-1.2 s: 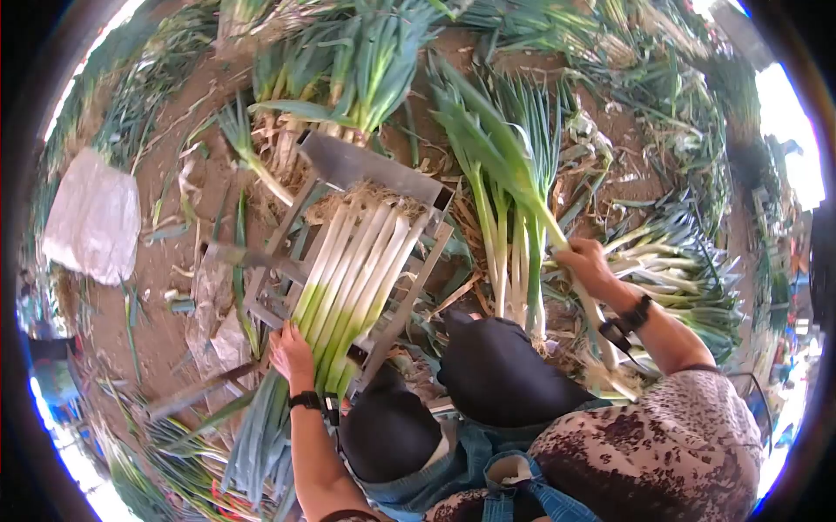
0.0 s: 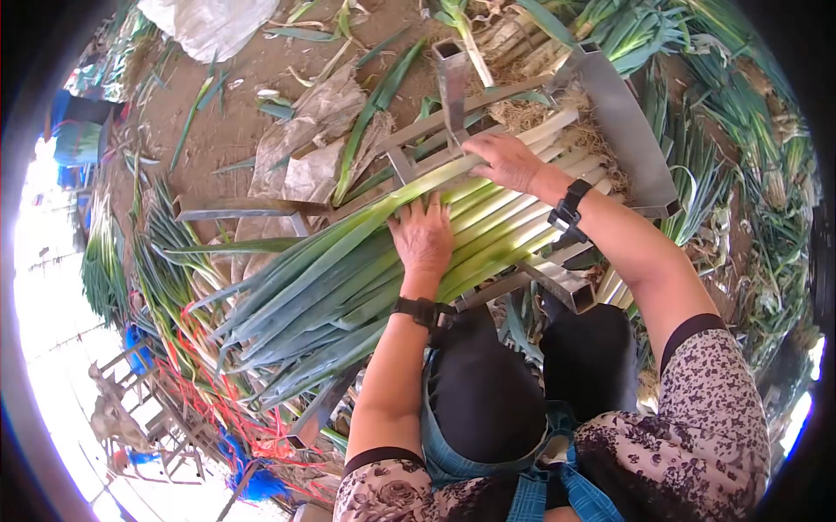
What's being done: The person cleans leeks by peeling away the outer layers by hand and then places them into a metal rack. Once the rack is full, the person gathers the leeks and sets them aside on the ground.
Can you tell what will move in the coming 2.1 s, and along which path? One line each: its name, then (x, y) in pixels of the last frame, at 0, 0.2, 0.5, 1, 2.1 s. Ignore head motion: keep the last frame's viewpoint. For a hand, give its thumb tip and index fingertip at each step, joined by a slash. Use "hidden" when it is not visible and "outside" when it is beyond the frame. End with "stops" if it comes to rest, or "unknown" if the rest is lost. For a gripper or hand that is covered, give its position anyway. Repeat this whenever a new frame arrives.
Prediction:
long peeled leek with green leaves: (410, 192) (408, 191) (421, 182) (435, 184) (467, 166)
left hand: (447, 208)/(433, 193) (446, 210)/(434, 194) (415, 198)/(405, 175) (402, 207)/(400, 188) (437, 198)/(432, 177)
right hand: (474, 169)/(463, 150) (472, 170)/(464, 154) (468, 170)/(463, 158) (511, 150)/(516, 142) (593, 233)/(589, 226)

